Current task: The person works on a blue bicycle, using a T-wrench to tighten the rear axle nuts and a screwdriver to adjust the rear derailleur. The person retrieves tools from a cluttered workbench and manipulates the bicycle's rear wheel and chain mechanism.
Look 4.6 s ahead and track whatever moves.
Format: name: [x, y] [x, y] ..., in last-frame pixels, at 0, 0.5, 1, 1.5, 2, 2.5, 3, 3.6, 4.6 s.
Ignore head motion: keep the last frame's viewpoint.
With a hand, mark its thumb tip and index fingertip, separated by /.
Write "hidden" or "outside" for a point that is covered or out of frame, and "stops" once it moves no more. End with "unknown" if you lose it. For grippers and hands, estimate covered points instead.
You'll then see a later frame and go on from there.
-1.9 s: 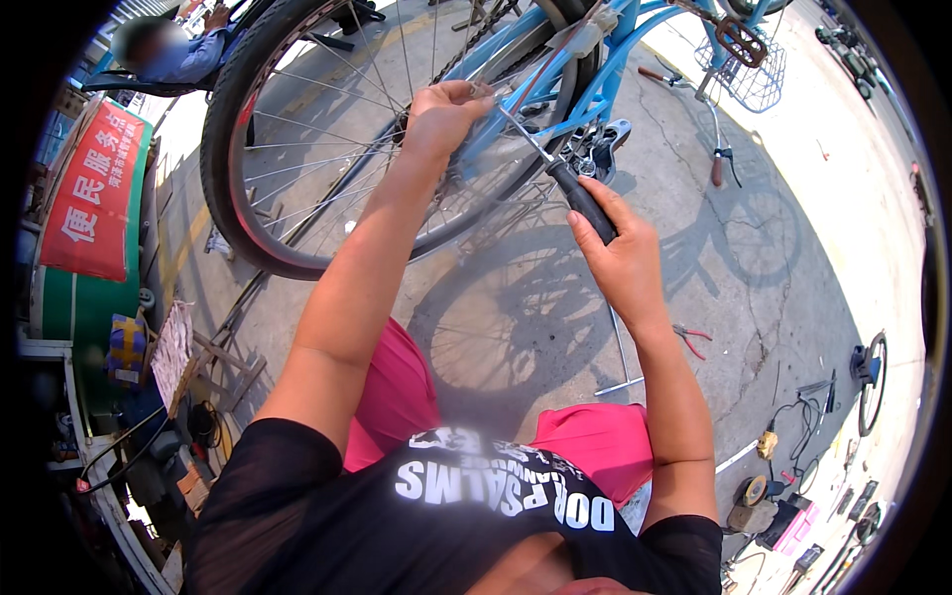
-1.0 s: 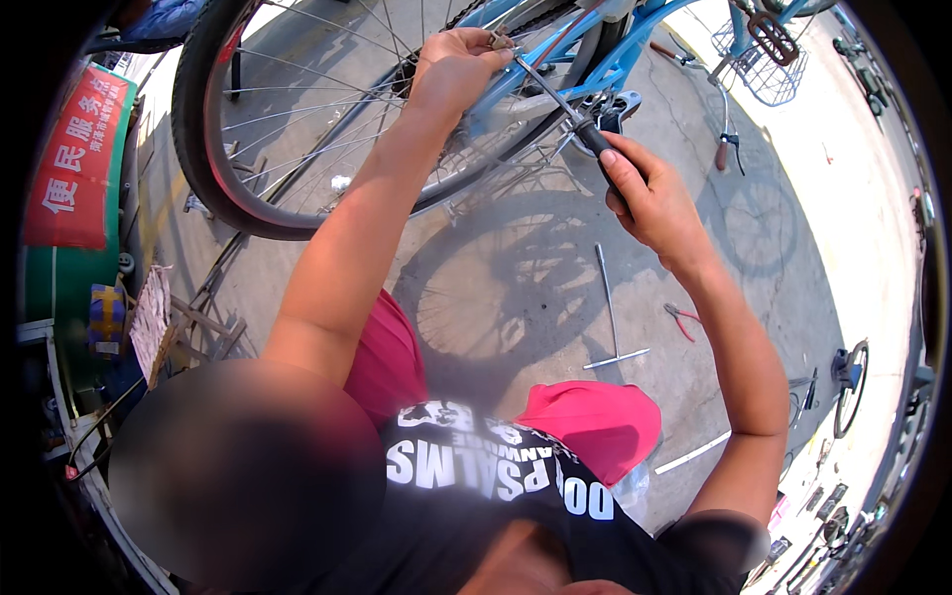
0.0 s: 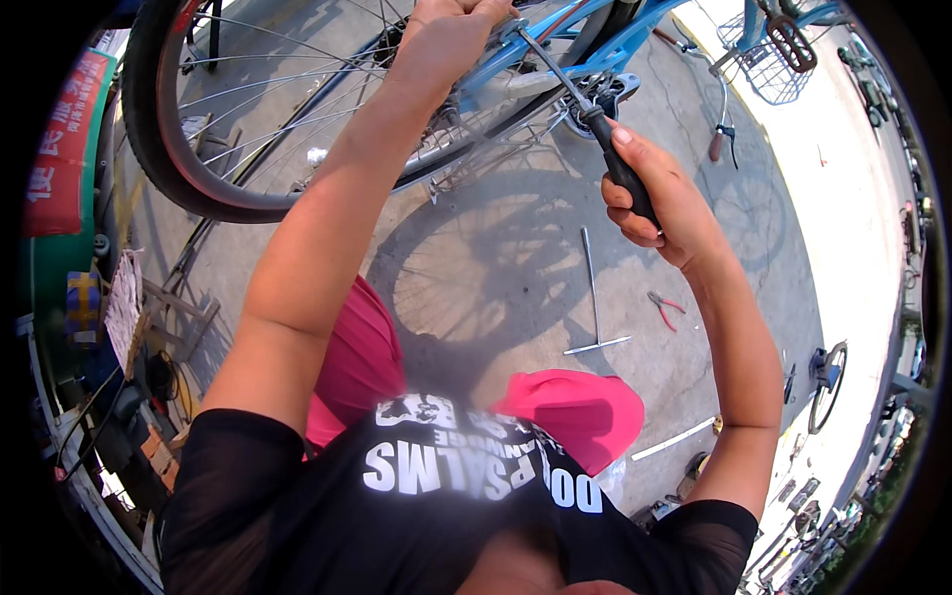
black-handled screwdriver: [598, 125] [596, 124] [602, 126] [603, 125] [596, 123] [589, 114] [559, 135] [531, 47] [571, 433]
left hand: outside/[513, 27] outside/[517, 28] [527, 3]/[520, 27] [529, 5]/[523, 18] [525, 7]/[520, 19] outside/[506, 17] outside/[481, 2] outside outside
right hand: [624, 133]/[590, 136] [606, 145]/[599, 128] [617, 146]/[605, 117] [617, 133]/[602, 115] [598, 147]/[598, 107] [597, 139]/[583, 103] [556, 116]/[533, 74] [526, 105]/[529, 91] [565, 423]/[568, 416]

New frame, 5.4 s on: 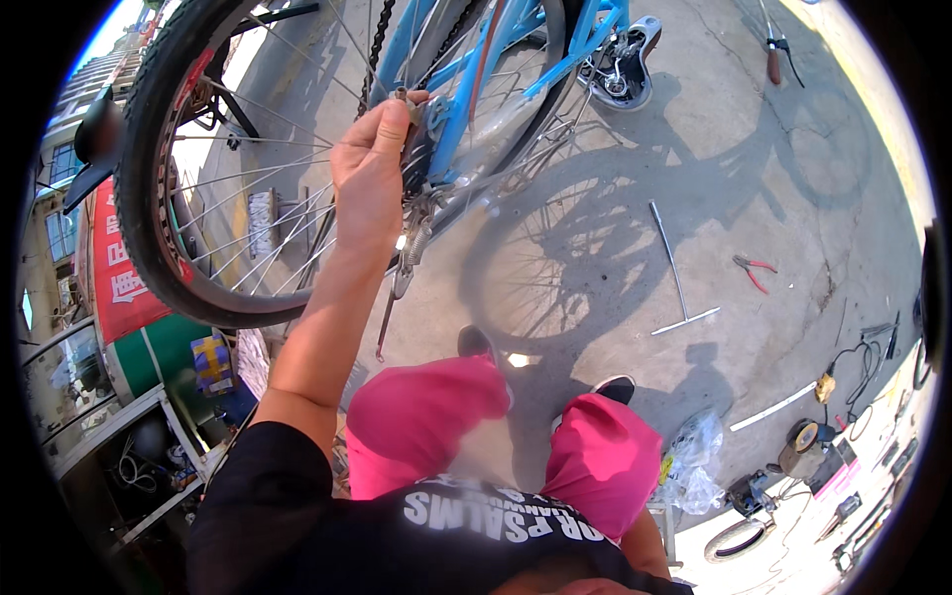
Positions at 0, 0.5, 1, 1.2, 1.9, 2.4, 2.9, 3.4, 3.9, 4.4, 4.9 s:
black-handled screwdriver: [656, 414] [651, 418] [537, 436] [587, 496] [362, 514] [261, 496] [246, 529] stops
left hand: [394, 101]/[425, 98] [411, 169]/[404, 133] [370, 420]/[351, 393] [355, 478]/[349, 464] [462, 592]/[468, 593] [389, 582]/[397, 577] [330, 582]/[338, 576] [277, 567]/[279, 562] [279, 557]/[273, 554] [288, 569]/[285, 562] [291, 581]/[288, 574]
right hand: [624, 445]/[626, 447] [643, 426]/[651, 427] [543, 428]/[535, 435] [588, 490]/[580, 498] [544, 421]/[571, 381] [260, 504]/[270, 500] [245, 533]/[244, 524] [245, 532]/[247, 526] stops

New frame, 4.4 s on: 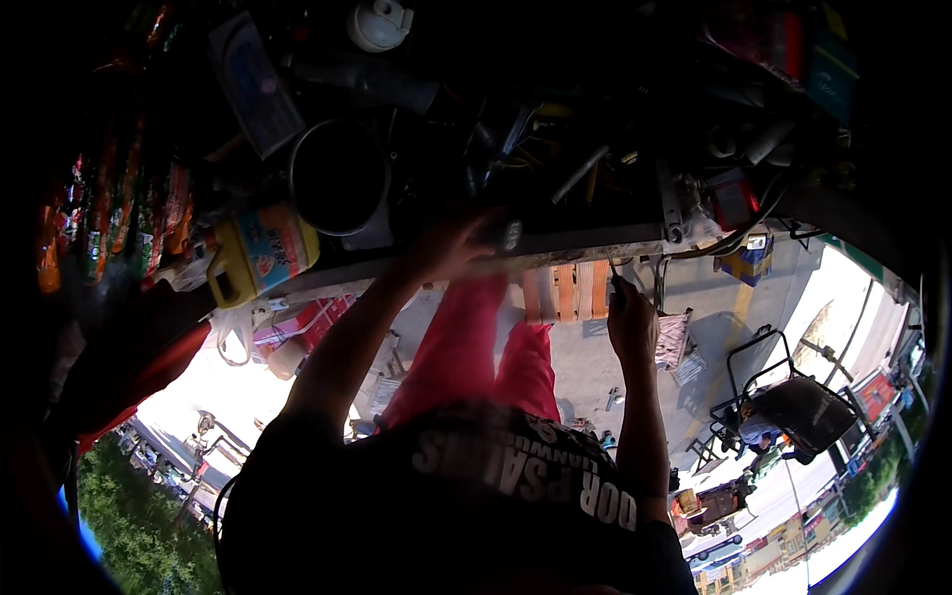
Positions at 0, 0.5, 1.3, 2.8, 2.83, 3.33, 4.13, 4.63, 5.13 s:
black-handled screwdriver: [617, 281] [618, 283] [621, 282] [623, 281] [623, 281] [622, 282] [616, 282] [577, 386] [505, 472]
small metal socket wrench: hidden hidden hidden hidden hidden hidden [436, 82] [573, 312] [575, 444]
dark power drill: [495, 234] [450, 222] [463, 220] [463, 220] [463, 220] [463, 220] [463, 220] hidden hidden
left hand: [489, 260]/[500, 214] [453, 253]/[460, 199] [460, 150]/[450, 135] [464, 116]/[459, 112] [465, 116]/[460, 113] [468, 122]/[468, 119] [422, 68]/[413, 57] [567, 319]/[579, 309] [571, 446]/[574, 444]
right hand: [618, 293]/[621, 279] [622, 294]/[623, 279] [625, 290]/[623, 278] [627, 290]/[625, 278] [627, 289]/[625, 277] [625, 289]/[623, 278] [615, 293]/[616, 280] [570, 392]/[577, 383] [500, 472]/[493, 472]

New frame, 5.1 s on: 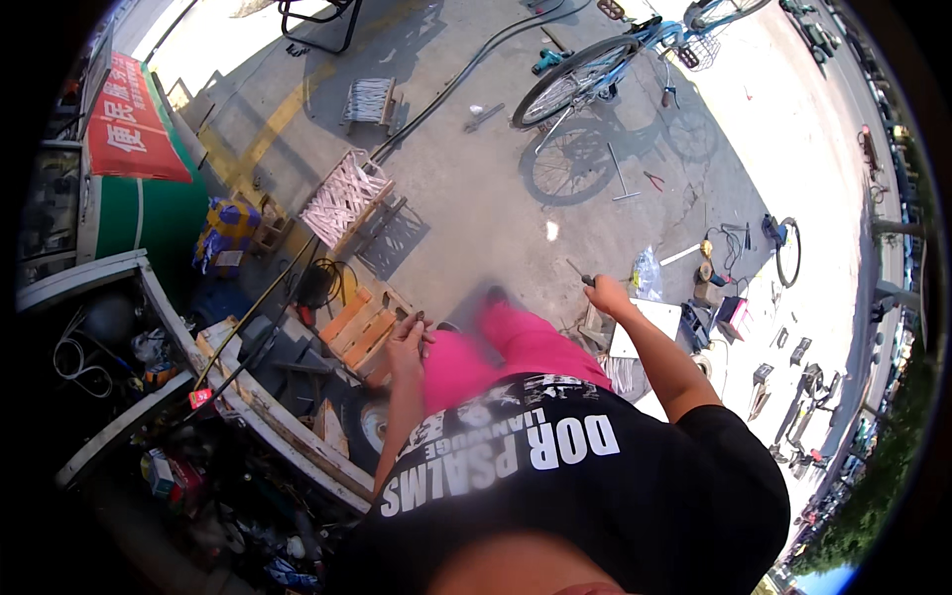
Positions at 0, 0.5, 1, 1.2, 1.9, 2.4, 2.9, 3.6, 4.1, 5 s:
black-handled screwdriver: [586, 278] [622, 273] [625, 187] [633, 147] [625, 107] [627, 110] [616, 114] [619, 110] [623, 105] [627, 101]
small metal socket wrench: [416, 318] [471, 200] [548, 143] [575, 128] [600, 87] [597, 83] [598, 74] stops
left hand: [419, 324]/[421, 315] [469, 207]/[471, 199] [550, 143]/[545, 141] [577, 129]/[574, 127] [595, 91]/[601, 85] [597, 78]/[599, 74] [597, 74]/[593, 70] [590, 71]/[591, 67] [592, 71]/[594, 66] [598, 76]/[596, 67]
right hand: [584, 292]/[594, 293] [618, 273]/[616, 283] [624, 190]/[621, 199] [638, 151]/[631, 156] [625, 110]/[619, 112] [625, 118]/[627, 112] [617, 124]/[617, 116] [622, 121]/[622, 113] [627, 117]/[626, 109] [633, 110]/[627, 100]

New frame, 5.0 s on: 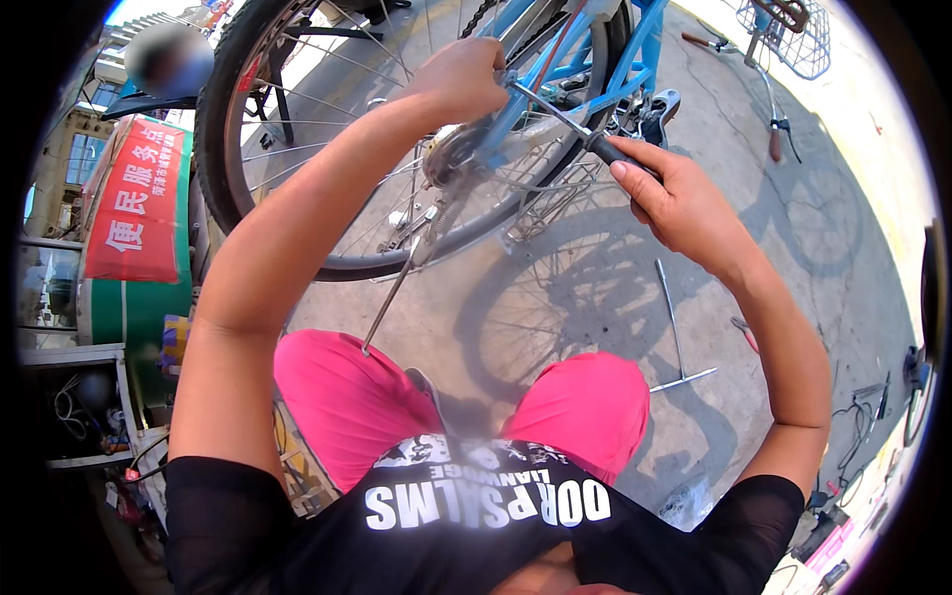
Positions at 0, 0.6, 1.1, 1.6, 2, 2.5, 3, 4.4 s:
small metal socket wrench: [503, 76] [507, 78] [520, 74] [515, 71] [510, 70] [517, 66] [509, 60] [510, 58]
left hand: [498, 92]/[493, 69] [506, 94]/[498, 69] [512, 92]/[503, 64] [519, 96]/[510, 68] [515, 96]/[509, 66] [516, 95]/[513, 67] [514, 92]/[512, 71] [516, 90]/[506, 72]
right hand: [616, 176]/[608, 142] [615, 181]/[595, 132] [618, 186]/[605, 141] [615, 181]/[602, 143] [629, 182]/[625, 139] [650, 171]/[648, 148] [673, 170]/[625, 171] [667, 186]/[634, 205]

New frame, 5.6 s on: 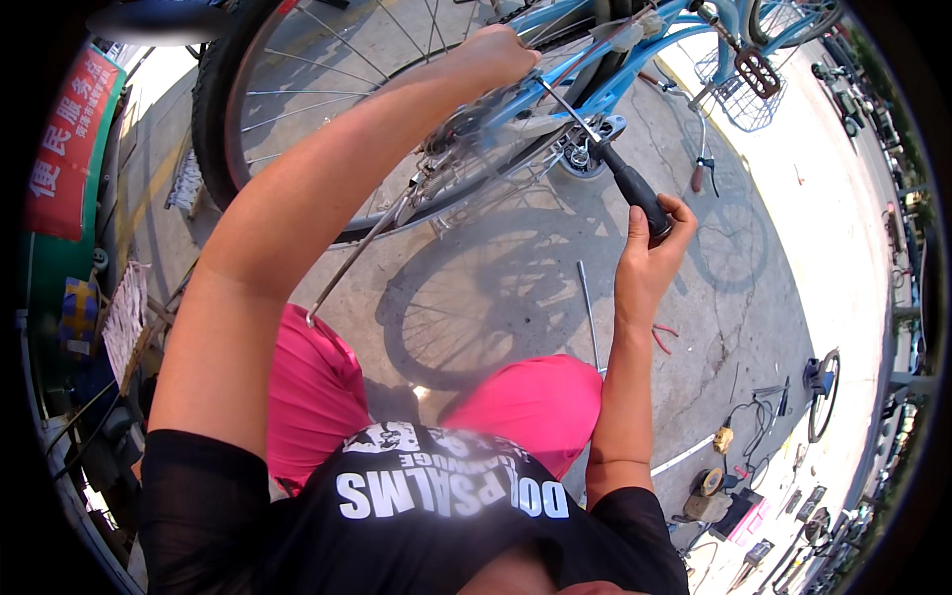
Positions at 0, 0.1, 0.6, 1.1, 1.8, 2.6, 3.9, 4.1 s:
left hand: [538, 59]/[518, 68] [537, 58]/[518, 66] [540, 60]/[520, 66] [538, 59]/[517, 66] [537, 56]/[517, 67] [535, 58]/[514, 64] [512, 74]/[504, 60] [511, 74]/[505, 57]
right hand: [650, 207]/[667, 192] [653, 202]/[661, 189] [662, 204]/[660, 190] [659, 200]/[648, 192] [649, 205]/[656, 192] [653, 202]/[651, 186] [642, 200]/[639, 189] [632, 207]/[645, 192]

